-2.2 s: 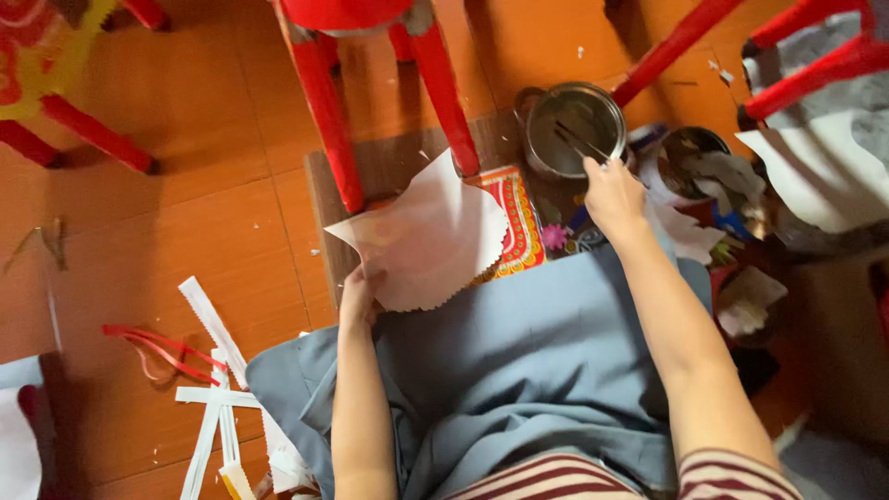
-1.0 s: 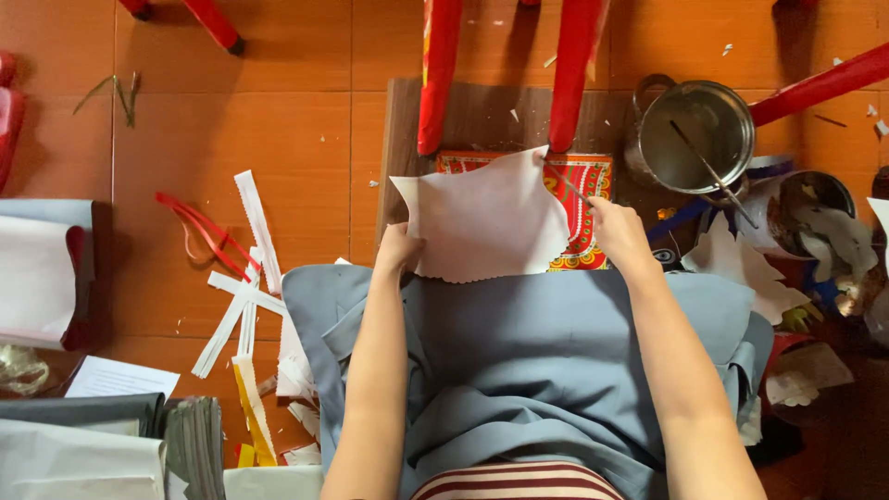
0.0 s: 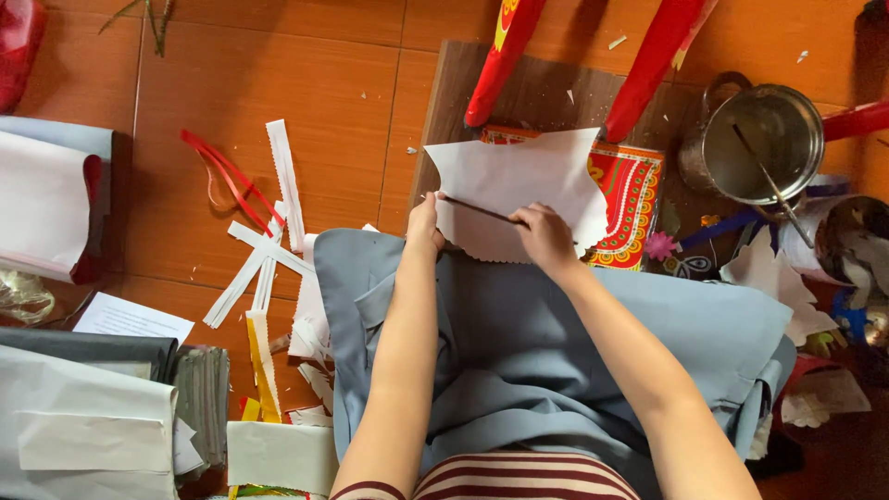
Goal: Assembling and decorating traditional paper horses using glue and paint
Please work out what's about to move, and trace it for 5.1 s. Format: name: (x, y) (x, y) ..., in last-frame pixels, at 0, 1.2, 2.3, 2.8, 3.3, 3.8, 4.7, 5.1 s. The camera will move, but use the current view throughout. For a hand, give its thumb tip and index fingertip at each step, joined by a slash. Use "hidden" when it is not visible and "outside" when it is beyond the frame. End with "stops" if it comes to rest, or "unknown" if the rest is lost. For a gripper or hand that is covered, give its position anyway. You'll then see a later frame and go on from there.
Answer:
red and yellow fringed paper chest panel: (517, 197) (501, 199) (522, 199) (570, 211) (654, 141) outside (634, 44) (591, 148)
thin dark glue brush: (493, 215) (637, 212) (752, 162) (750, 199) stops
left hand: (436, 188)/(439, 199) (435, 209)/(424, 201) (462, 189)/(468, 188) (532, 186)/(522, 161) outside outside outside outside
right hand: (516, 225)/(511, 221) (664, 218)/(659, 213) (734, 192)/(731, 172) (582, 132)/(580, 124) (851, 10)/outside outside outside outside/(809, 11)

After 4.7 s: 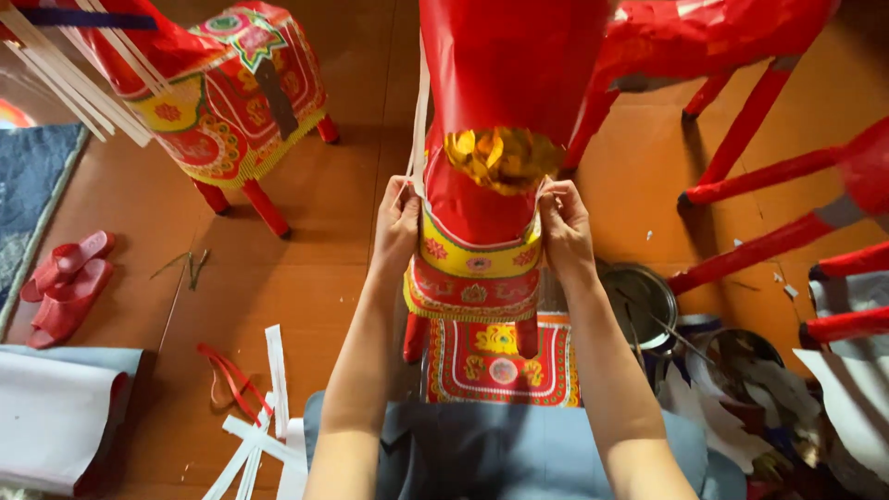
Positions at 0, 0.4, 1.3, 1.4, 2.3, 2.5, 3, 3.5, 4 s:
red paper horse with gold muzzle: (493, 153) (493, 153) (493, 153) (493, 153) (493, 153) (493, 153) (493, 153) (493, 153) (452, 237)
red and yellow fringed paper chest panel: (475, 278) (463, 336) (491, 336) (496, 341) (464, 336) (458, 334) (443, 362) (451, 358) (469, 337)
left hand: (414, 188)/(417, 189) (379, 255)/(385, 255) (400, 225)/(408, 226) (405, 222)/(411, 223) (410, 222)/(411, 214) (405, 223)/(398, 202) (394, 263)/(391, 258) (389, 305)/(366, 270) (405, 319)/(422, 298)
right hand: (543, 193)/(542, 199) (536, 259)/(532, 269) (530, 240)/(528, 247) (530, 245)/(527, 249) (531, 233)/(521, 240) (539, 227)/(522, 237) (507, 264)/(502, 258) (550, 273)/(542, 248) (543, 338)/(538, 293)

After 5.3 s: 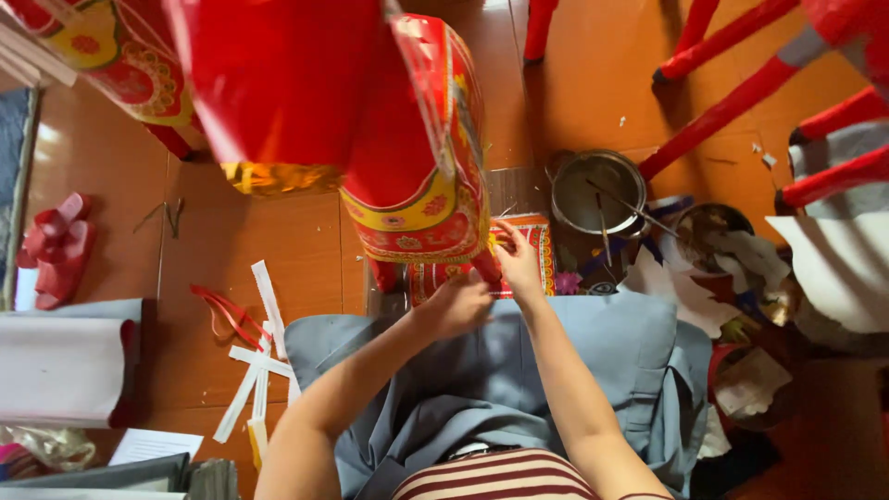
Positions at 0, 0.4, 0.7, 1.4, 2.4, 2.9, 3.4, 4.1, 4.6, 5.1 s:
red paper horse with gold muzzle: (382, 139) (408, 136) (425, 119) (394, 108) (394, 108) (394, 108) (394, 108) (398, 96) (399, 94) (405, 100)
red and yellow fringed paper chest panel: (407, 231) (416, 229) (428, 217) (419, 208) stops
thin dark glue brush: (603, 229) (603, 229) (603, 229) (603, 229) (603, 229) (587, 212) (553, 220) (583, 131) (530, 49) (511, 88)
left hand: (495, 315)/(488, 299) (388, 286)/(367, 261) (385, 268)/(373, 247) (343, 228)/(350, 218) (276, 275)/(277, 252) unknown
right hand: (493, 244)/(499, 216) (464, 275)/(486, 229) (471, 254)/(479, 225) (441, 305)/(449, 291) (493, 269)/(508, 265) (576, 234)/(577, 217) (554, 245)/(552, 231) (580, 192)/(584, 171) (574, 123)/(562, 102) (546, 122)/(524, 107)

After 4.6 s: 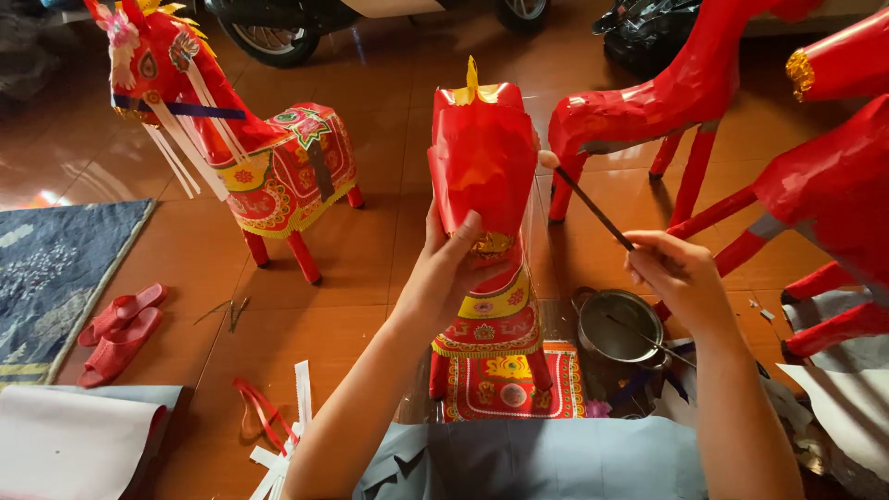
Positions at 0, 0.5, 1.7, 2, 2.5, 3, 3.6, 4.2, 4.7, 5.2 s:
thin dark glue brush: (597, 212) (582, 234) (550, 169) (523, 172) (527, 127) (598, 207) (614, 142) (581, 166) (595, 261) (635, 331)
left hand: (473, 217)/(458, 186) (480, 222)/(469, 194) (487, 233)/(496, 210) (487, 231)/(488, 210) (484, 235)/(489, 213) (486, 235)/(494, 212) (490, 232)/(497, 211) (489, 234)/(494, 213) (490, 227)/(488, 211) (467, 228)/(481, 218)
right hand: (633, 258)/(623, 245) (610, 257)/(595, 246) (603, 150)/(575, 141) (556, 159)/(551, 169) (557, 133)/(554, 137) (653, 214)/(622, 203) (644, 165)/(633, 151) (650, 170)/(618, 156) (609, 263)/(610, 258) (630, 362)/(627, 360)

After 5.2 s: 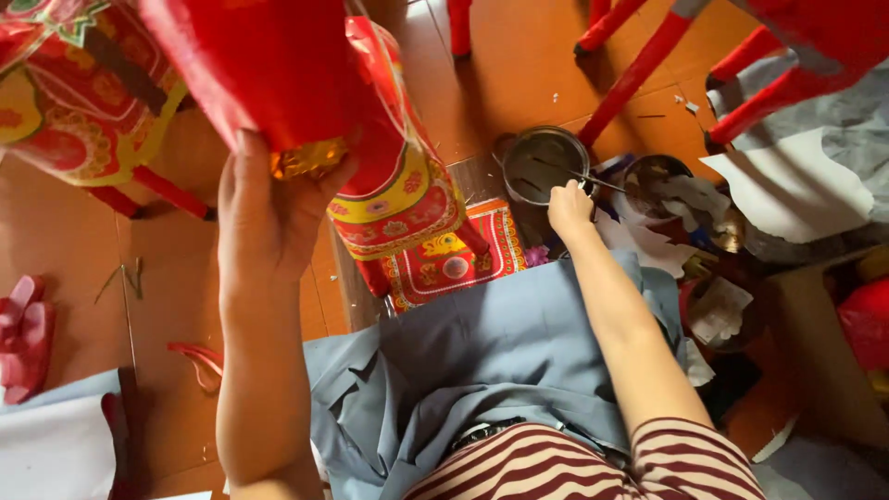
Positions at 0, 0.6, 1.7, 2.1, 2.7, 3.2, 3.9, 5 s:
red paper horse with gold muzzle: (347, 132) (331, 120) (330, 117) (317, 117) (324, 103) (328, 105) (348, 106) (323, 108)
thin dark glue brush: (558, 169) (509, 203) outside (423, 57) (405, 159) (441, 193) (528, 196) (418, 95)
left hand: (247, 135)/(282, 105) (263, 147)/(284, 106) (275, 146)/(283, 103) (253, 151)/(275, 100) (270, 135)/(289, 90) (269, 133)/(286, 91) (252, 150)/(295, 92) (256, 152)/(294, 102)
right hand: (558, 204)/(555, 201) (513, 226)/(507, 220) (61, 191)/(72, 160) (522, 16)/outside (446, 187)/(416, 164) (463, 207)/(444, 182) (542, 213)/(535, 211) (457, 119)/(441, 107)

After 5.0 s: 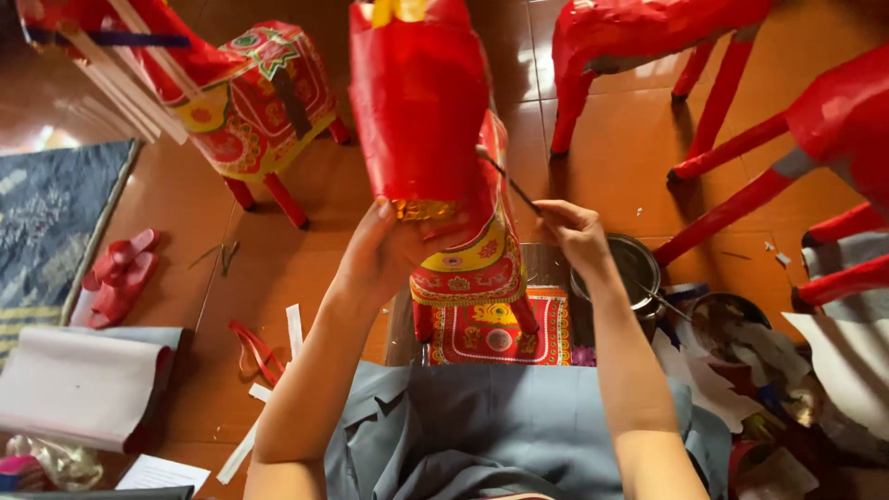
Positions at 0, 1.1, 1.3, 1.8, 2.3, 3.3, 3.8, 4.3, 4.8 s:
red paper horse with gold muzzle: (444, 187) (514, 183) (506, 187) (490, 203) (465, 184) stops
red and yellow fringed paper chest panel: (461, 275) (501, 272) (501, 271) (479, 271) (468, 277) stops
thin dark glue brush: (521, 192) (292, 153) (248, 120) (515, 237) (629, 287) (625, 321) stops
blue scalloped paper strip: hidden hidden hidden hidden hidden (463, 322) (403, 260) (463, 211) (465, 200)
left hand: (388, 212)/(427, 181) (442, 331)/(432, 322) (442, 330)/(431, 319) (436, 326)/(425, 307) (363, 339)/(357, 333) (462, 332)/(460, 326) (163, 253)/(174, 252) (227, 208)/(233, 210) (285, 193)/(286, 193)
right hand: (547, 218)/(536, 205) (339, 126)/(348, 134) (332, 126)/(336, 141) (579, 219)/(577, 205) (633, 313)/(625, 306) (472, 341)/(470, 322) (646, 281)/(654, 259) (743, 210)/(741, 200) (658, 205)/(659, 197)

